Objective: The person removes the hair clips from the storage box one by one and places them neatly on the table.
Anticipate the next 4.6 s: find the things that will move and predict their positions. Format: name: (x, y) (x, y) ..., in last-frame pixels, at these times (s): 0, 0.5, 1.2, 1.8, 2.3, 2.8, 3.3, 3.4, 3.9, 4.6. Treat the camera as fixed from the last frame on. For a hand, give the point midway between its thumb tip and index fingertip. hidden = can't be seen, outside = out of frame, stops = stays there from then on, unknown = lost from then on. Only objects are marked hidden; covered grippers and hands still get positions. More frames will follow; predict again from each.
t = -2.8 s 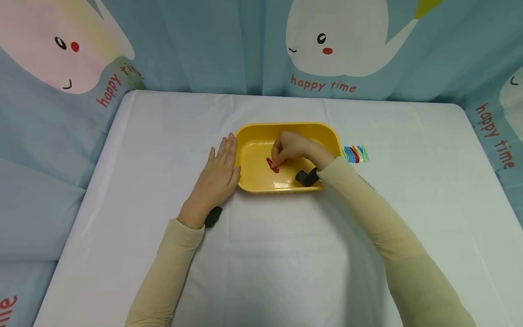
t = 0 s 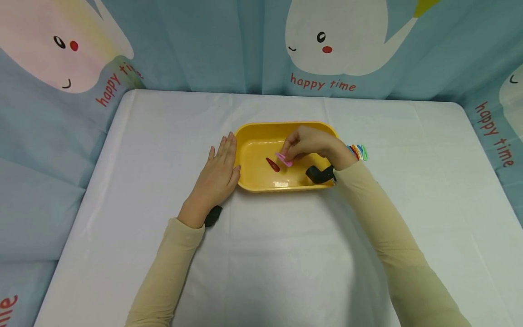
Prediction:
pink hair clip: (284, 160) (291, 159) (305, 159) (322, 156) (337, 155) (350, 151) (360, 149) (363, 148) (369, 148) (368, 150)
right hand: (279, 159) (288, 157) (303, 158) (322, 157) (335, 155) (349, 152) (359, 149) (361, 148) (369, 148) (367, 149)

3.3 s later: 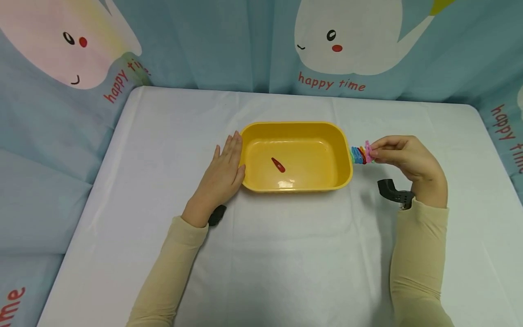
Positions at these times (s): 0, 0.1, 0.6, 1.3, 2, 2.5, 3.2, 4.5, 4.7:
right hand: (368, 151) (370, 151) (379, 150) (376, 151) (372, 151) (376, 151) (375, 146) (350, 151) (349, 152)

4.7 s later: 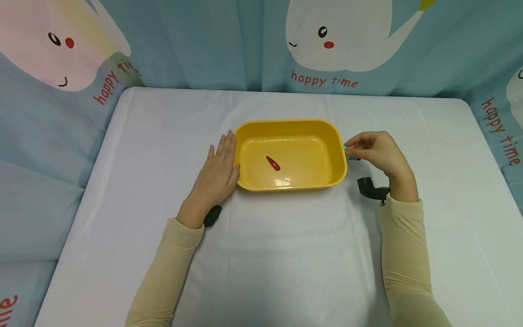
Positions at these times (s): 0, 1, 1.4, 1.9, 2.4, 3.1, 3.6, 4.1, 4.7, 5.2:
right hand: (342, 148) (344, 146) (331, 143) (306, 143) (287, 145) (271, 149) (268, 158) stops

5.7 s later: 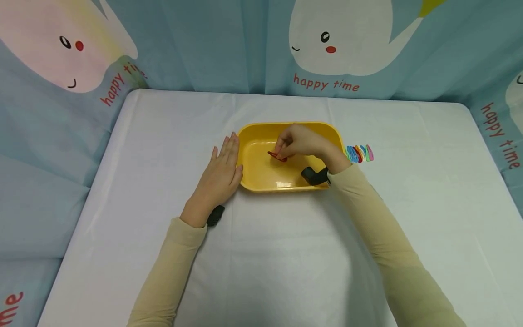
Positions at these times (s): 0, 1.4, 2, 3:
red snap hair clip: (278, 156) (317, 144) (335, 143) hidden
right hand: (274, 155) (315, 142) (332, 141) unknown

